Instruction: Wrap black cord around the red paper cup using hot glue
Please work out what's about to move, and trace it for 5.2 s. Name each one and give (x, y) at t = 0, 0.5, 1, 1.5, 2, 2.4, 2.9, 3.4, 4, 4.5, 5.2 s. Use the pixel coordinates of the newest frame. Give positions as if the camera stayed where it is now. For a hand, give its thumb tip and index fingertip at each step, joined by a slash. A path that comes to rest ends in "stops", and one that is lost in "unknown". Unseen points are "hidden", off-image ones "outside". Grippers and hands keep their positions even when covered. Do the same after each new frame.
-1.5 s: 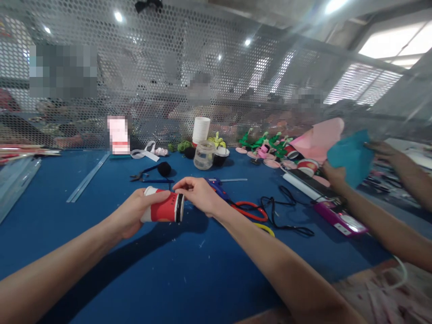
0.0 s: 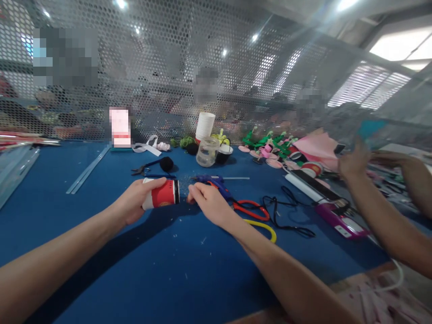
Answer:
red paper cup: (161, 193) (172, 194) (169, 200) (170, 204) (170, 205) (167, 205) (161, 205) (157, 203) stops
blue hot glue gun: (217, 184) (217, 184) (217, 184) (217, 184) (217, 184) (212, 182) (213, 170) (203, 188) (201, 202) stops
black cord: (177, 191) (187, 194) (182, 194) (177, 192) (177, 198) (172, 197) (168, 197) stops
left hand: (169, 180)/(172, 186) (179, 200)/(183, 198) (178, 195)/(179, 199) (181, 199)/(173, 207) (181, 198)/(172, 208) (179, 196)/(175, 204) (173, 195)/(169, 202) (170, 192)/(163, 201) stops
right hand: (189, 186)/(189, 198) (188, 185)/(190, 193) (191, 183)/(184, 187) (189, 188)/(176, 185) (190, 185)/(183, 183) (217, 188)/(218, 188) (208, 187)/(211, 185) (203, 201)/(201, 203) (199, 211)/(203, 215) (202, 212)/(200, 217) (201, 217)/(205, 222)

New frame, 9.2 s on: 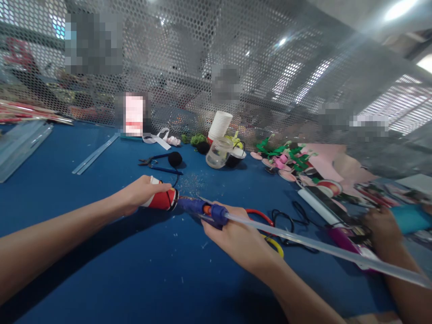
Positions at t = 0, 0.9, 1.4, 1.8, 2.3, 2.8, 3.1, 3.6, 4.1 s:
blue hot glue gun: (206, 211) (209, 205) (208, 203) (208, 202) (207, 201) (206, 200) (205, 199) (203, 197) (207, 200)
right hand: (210, 221)/(208, 225) (213, 214)/(204, 217) (213, 212)/(204, 217) (213, 217)/(202, 216) (212, 210)/(204, 215) (213, 211)/(203, 213) (217, 219)/(201, 215) (209, 208)/(203, 213) (213, 215)/(204, 217)

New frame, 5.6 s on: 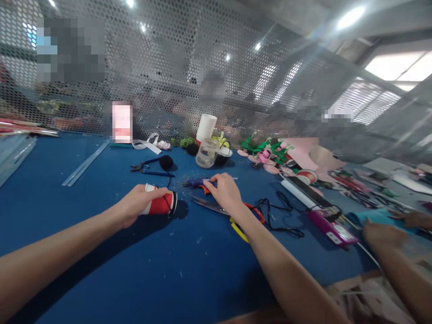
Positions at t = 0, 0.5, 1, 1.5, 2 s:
red paper cup: (159, 202) (163, 213) (165, 216) (163, 218) (165, 222)
black cord: (167, 193) (171, 205) (186, 191) (186, 197) (183, 198)
left hand: (172, 189)/(167, 200) (184, 219)/(171, 232) (184, 203)/(183, 213) (184, 204)/(180, 214) (187, 213)/(178, 223)
right hand: (204, 183)/(207, 186) (175, 210)/(179, 212) (193, 193)/(192, 190) (195, 193)/(191, 191) (191, 196)/(186, 194)

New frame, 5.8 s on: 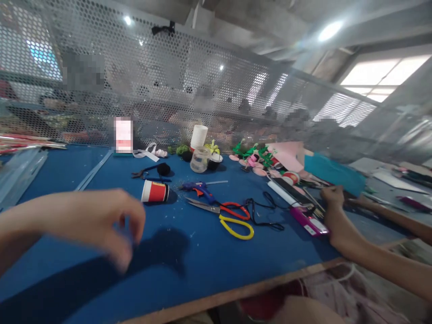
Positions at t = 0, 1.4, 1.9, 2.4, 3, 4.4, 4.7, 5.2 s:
red paper cup: (155, 192) (155, 192) (155, 192) (155, 192) (160, 193) (164, 207) (166, 206) (156, 203)
blue hot glue gun: (200, 189) (200, 189) (200, 189) (200, 189) (198, 186) (182, 179) (182, 177) (195, 184)

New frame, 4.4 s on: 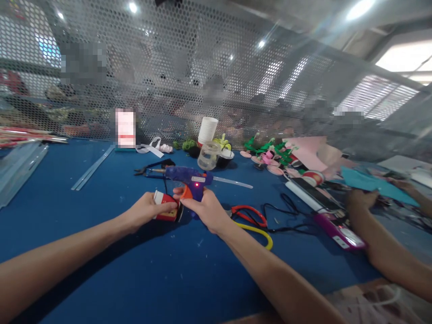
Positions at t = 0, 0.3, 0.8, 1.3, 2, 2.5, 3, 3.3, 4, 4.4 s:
red paper cup: (167, 208) (170, 208) (158, 203) stops
blue hot glue gun: (188, 178) (189, 177) (203, 185) (198, 203) stops
left hand: (179, 204)/(171, 211) (182, 203)/(174, 210) (169, 198)/(159, 205) (169, 198)/(161, 205) (169, 197)/(161, 204) (169, 196)/(157, 205) stops
right hand: (181, 198)/(175, 192) (181, 197)/(176, 190) (198, 197)/(198, 205) (195, 212)/(198, 219) (194, 215)/(194, 215) (196, 215)/(194, 217) (196, 209)/(192, 213) (196, 214)/(196, 217) stops

